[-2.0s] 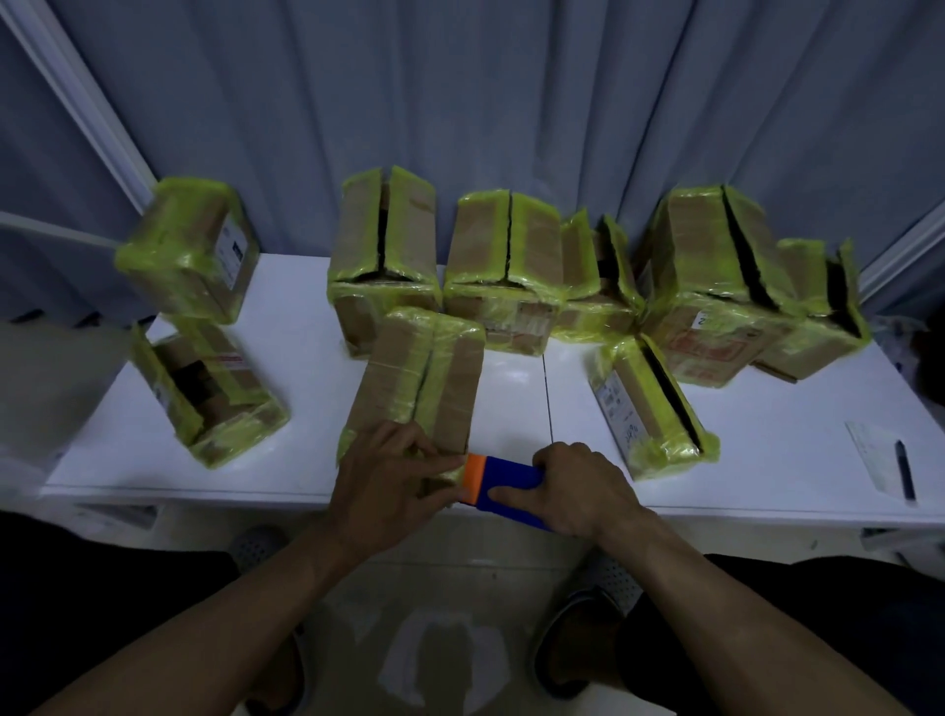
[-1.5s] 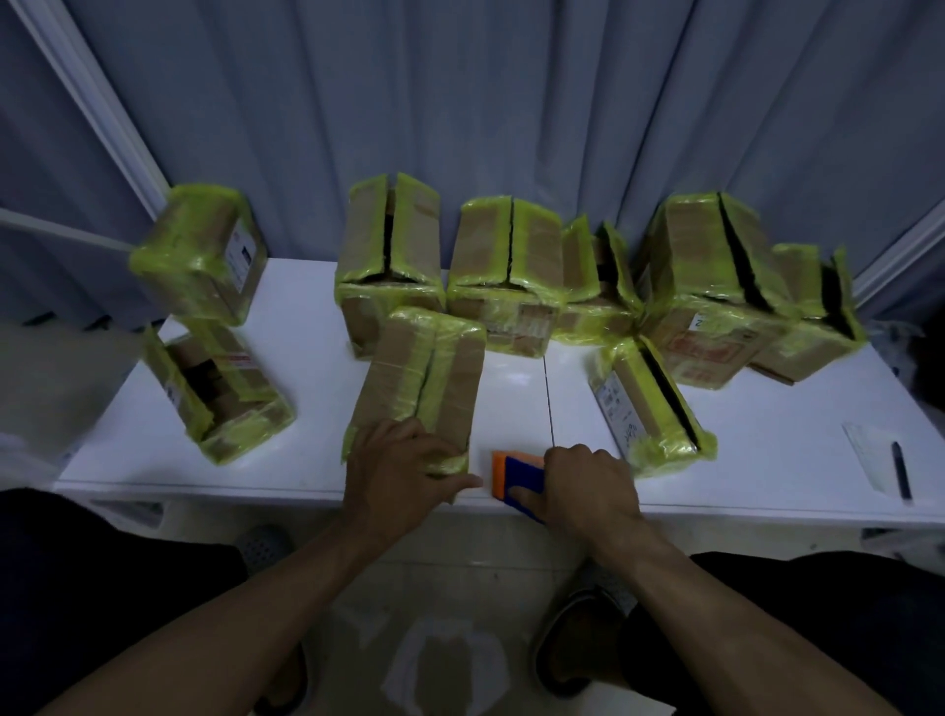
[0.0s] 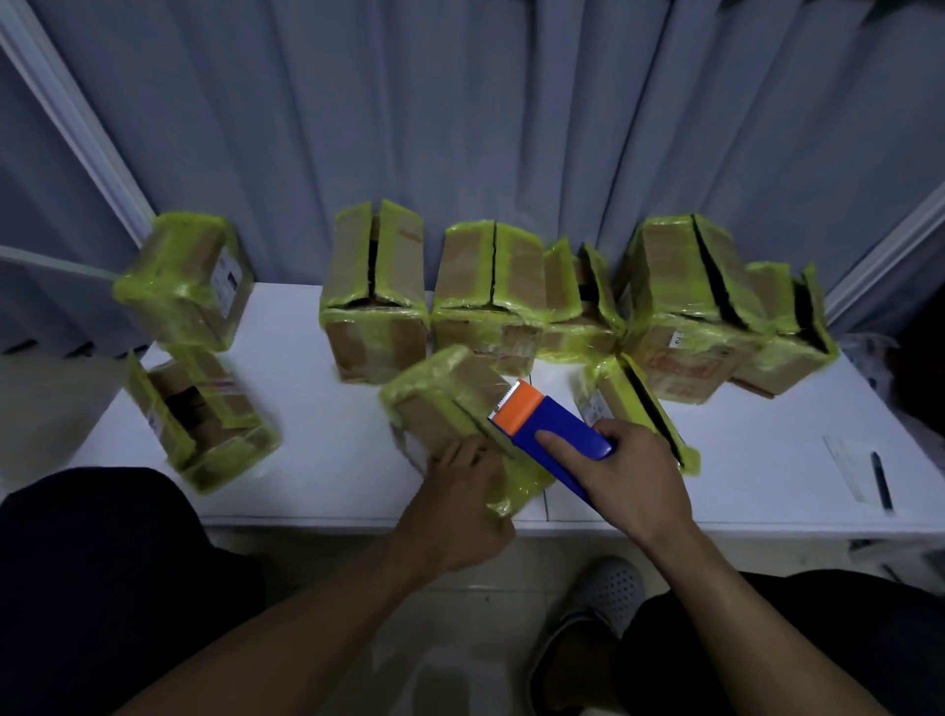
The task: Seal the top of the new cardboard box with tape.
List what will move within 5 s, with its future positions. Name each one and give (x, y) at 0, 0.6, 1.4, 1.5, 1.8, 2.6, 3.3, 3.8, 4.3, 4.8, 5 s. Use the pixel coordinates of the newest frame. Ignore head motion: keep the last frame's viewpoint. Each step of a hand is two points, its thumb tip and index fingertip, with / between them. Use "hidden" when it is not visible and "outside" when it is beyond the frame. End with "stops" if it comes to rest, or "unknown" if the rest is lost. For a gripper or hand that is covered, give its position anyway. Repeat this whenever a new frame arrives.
blue and orange tape dispenser: (555, 438) (517, 478) (494, 493) (492, 494) (485, 491) (492, 478) (480, 468) (485, 466) (494, 462) stops
medium cardboard box with yellow tape: (465, 428) (474, 414) (465, 408) (465, 408) (465, 408) (465, 408) (465, 408) (465, 408) (472, 405) stops
left hand: (512, 519)/(502, 472) (423, 470)/(435, 421) (410, 454)/(419, 464) (414, 461)/(419, 469) (405, 462)/(410, 468) (364, 448)/(366, 449) (402, 459)/(400, 457) (422, 460)/(429, 438) (425, 466)/(428, 430) (437, 471)/(447, 444) (433, 476)/(438, 446)
right hand: (546, 433)/(597, 471) (512, 473)/(548, 506) (490, 499)/(513, 509) (490, 499)/(513, 511) (479, 495)/(504, 510) (478, 478)/(541, 498) (454, 470)/(513, 464) (459, 469)/(517, 465) (469, 467)/(525, 462) stops

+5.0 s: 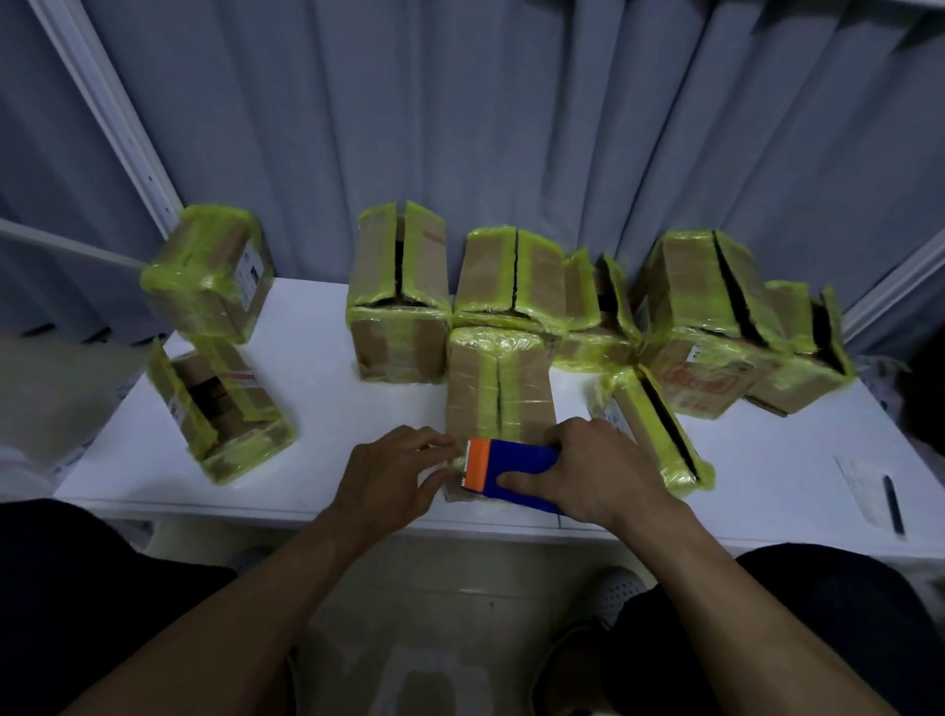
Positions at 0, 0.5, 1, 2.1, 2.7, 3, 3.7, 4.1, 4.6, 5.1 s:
blue and orange tape dispenser: (517, 471) (538, 475) (534, 478) (543, 491) (552, 494) (551, 495) (595, 512) (583, 520) (564, 509) (562, 509)
medium cardboard box with yellow tape: (499, 407) (487, 418) (487, 418) (474, 422) (467, 423) (465, 422) (462, 421) stops
left hand: (452, 477)/(458, 448) (434, 489)/(449, 453) (464, 484)/(464, 462) (457, 498)/(466, 473) (427, 501)/(449, 466) (481, 502)/(486, 479) (453, 486)/(460, 472) (435, 494)/(478, 469) (461, 493)/(471, 477) (460, 496)/(472, 473)
right hand: (497, 475)/(550, 470) (514, 481)/(571, 474) (511, 485)/(567, 477) (518, 496)/(573, 490) (529, 501)/(582, 493) (528, 499)/(581, 494) (579, 519)/(624, 527) (564, 526)/(607, 527) (543, 507)/(586, 513) (541, 510)/(587, 518)

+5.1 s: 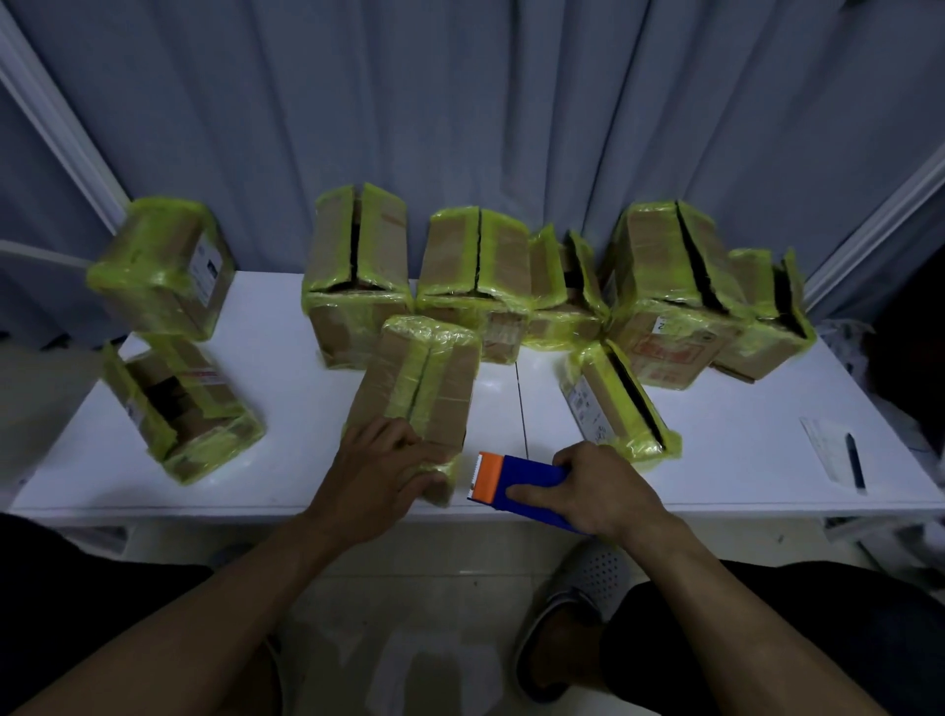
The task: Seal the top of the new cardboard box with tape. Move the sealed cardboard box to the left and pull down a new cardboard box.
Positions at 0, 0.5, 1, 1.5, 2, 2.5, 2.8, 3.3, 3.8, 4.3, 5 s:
blue and orange tape dispenser: (529, 486) (502, 483) (547, 455) (539, 447) (471, 398) (265, 233) (276, 210) (278, 220) (223, 277) (296, 360) (455, 408)
medium cardboard box with yellow tape: (412, 402) (413, 399) (414, 401) (412, 411) (361, 395) (144, 224) (208, 231) (237, 255) (240, 267) stops
small cardboard box with yellow tape and red-white label: (183, 407) (183, 407) (183, 407) (183, 407) (183, 407) (183, 407) (183, 407) (183, 407) (170, 406) (285, 437) (398, 451)
left hand: (428, 480)/(438, 457) (451, 485)/(449, 454) (489, 487)/(447, 420) (455, 486)/(377, 383) (381, 493)/(310, 388) (181, 262)/(78, 213) (227, 235)/(180, 214) (273, 259)/(233, 246) (187, 358)/(121, 333) (289, 423)/(285, 396) (398, 471)/(408, 408)
right hand: (506, 488)/(554, 493) (482, 484)/(535, 485) (525, 454)/(575, 461) (523, 445)/(567, 471) (461, 387)/(502, 436) (249, 195)/(293, 268) (265, 183)/(297, 239) (267, 198)/(295, 244) (212, 255)/(248, 301) (283, 337)/(324, 381) (442, 389)/(478, 430)

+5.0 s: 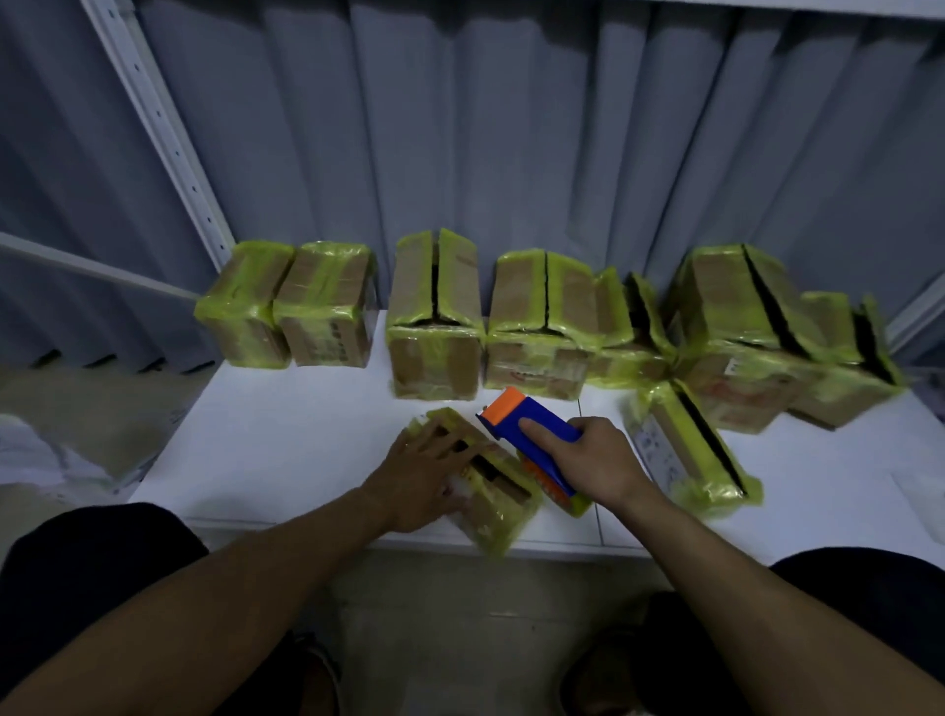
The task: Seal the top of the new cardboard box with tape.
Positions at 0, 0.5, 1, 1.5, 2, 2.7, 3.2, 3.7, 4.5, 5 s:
blue and orange tape dispenser: (534, 440) (547, 451) (538, 455) (552, 441) (565, 459) (551, 470) (560, 466) (541, 466) (539, 477) (538, 478)
small cardboard box with yellow tape and red-white label: (475, 480) (497, 489) (527, 507) (540, 507) stops
left hand: (473, 499)/(482, 439) (474, 524)/(476, 459) (495, 548)/(485, 494) (494, 515)/(494, 471) (491, 416)/(499, 425) (471, 427)/(479, 434) (418, 427)/(419, 432) (421, 481)/(426, 480) (473, 499)/(447, 485) (477, 480)/(484, 502)
right hand: (524, 420)/(555, 462) (537, 431)/(558, 473) (536, 432)/(559, 468) (553, 424)/(566, 463) (562, 449)/(576, 475) (546, 456)/(561, 484) (551, 455)/(586, 478) (518, 464)/(565, 465) (514, 476)/(557, 470) (513, 476)/(557, 472)

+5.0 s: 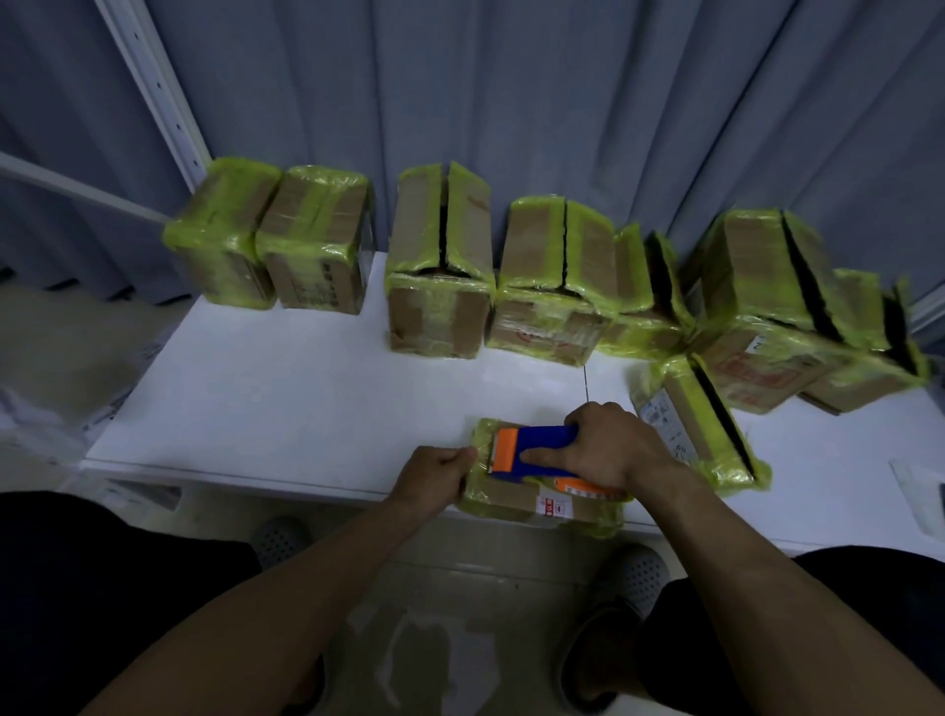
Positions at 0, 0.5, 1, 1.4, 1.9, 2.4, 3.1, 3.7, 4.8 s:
blue and orange tape dispenser: (546, 453) (530, 454) (538, 460) (565, 467) (510, 457) (513, 453) (523, 457) (497, 455) (500, 462)
small cardboard box with yellow tape and red-white label: (542, 480) (525, 485) (526, 485) (530, 486) (479, 478) (483, 477) (480, 473) (451, 467) (420, 457)
left hand: (478, 448)/(483, 471) (486, 489)/(485, 424) (476, 496)/(476, 428) (479, 493)/(485, 428) (412, 457)/(444, 420) (454, 495)/(444, 430) (440, 496)/(432, 433) (449, 513)/(438, 427) (447, 524)/(438, 433)
right hand: (521, 450)/(567, 447) (524, 444)/(557, 444) (545, 442)/(570, 462) (562, 453)/(597, 466) (499, 443)/(537, 458) (506, 431)/(542, 446) (508, 441)/(549, 450) (485, 439)/(522, 450) (488, 448)/(525, 455)

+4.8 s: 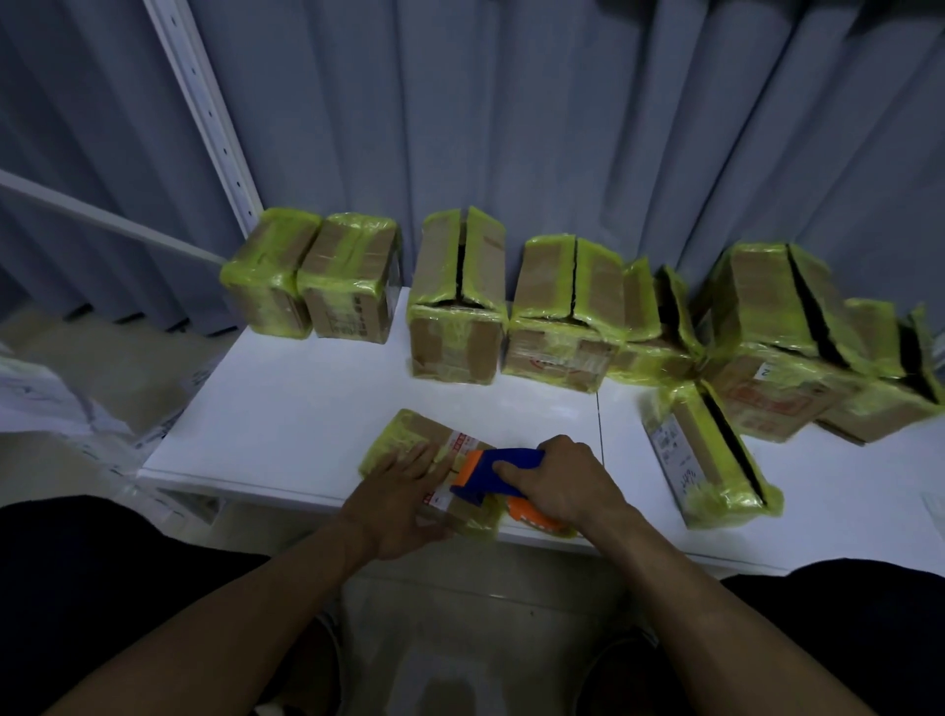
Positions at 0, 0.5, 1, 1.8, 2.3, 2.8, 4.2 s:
blue and orange tape dispenser: (508, 477) (538, 486) (523, 488) (553, 514) (551, 517) (582, 537) (544, 533)
left hand: (458, 536)/(453, 450) (453, 526)/(453, 445) (440, 515)/(437, 442) (463, 542)/(471, 458) (478, 550)/(486, 468) (477, 552)/(488, 475) (469, 556)/(490, 482)
right hand: (496, 463)/(532, 471) (530, 469)/(571, 494) (511, 473)/(549, 490) (548, 499)/(583, 531) (545, 503)/(578, 532) (572, 526)/(606, 561) (528, 526)/(574, 545)

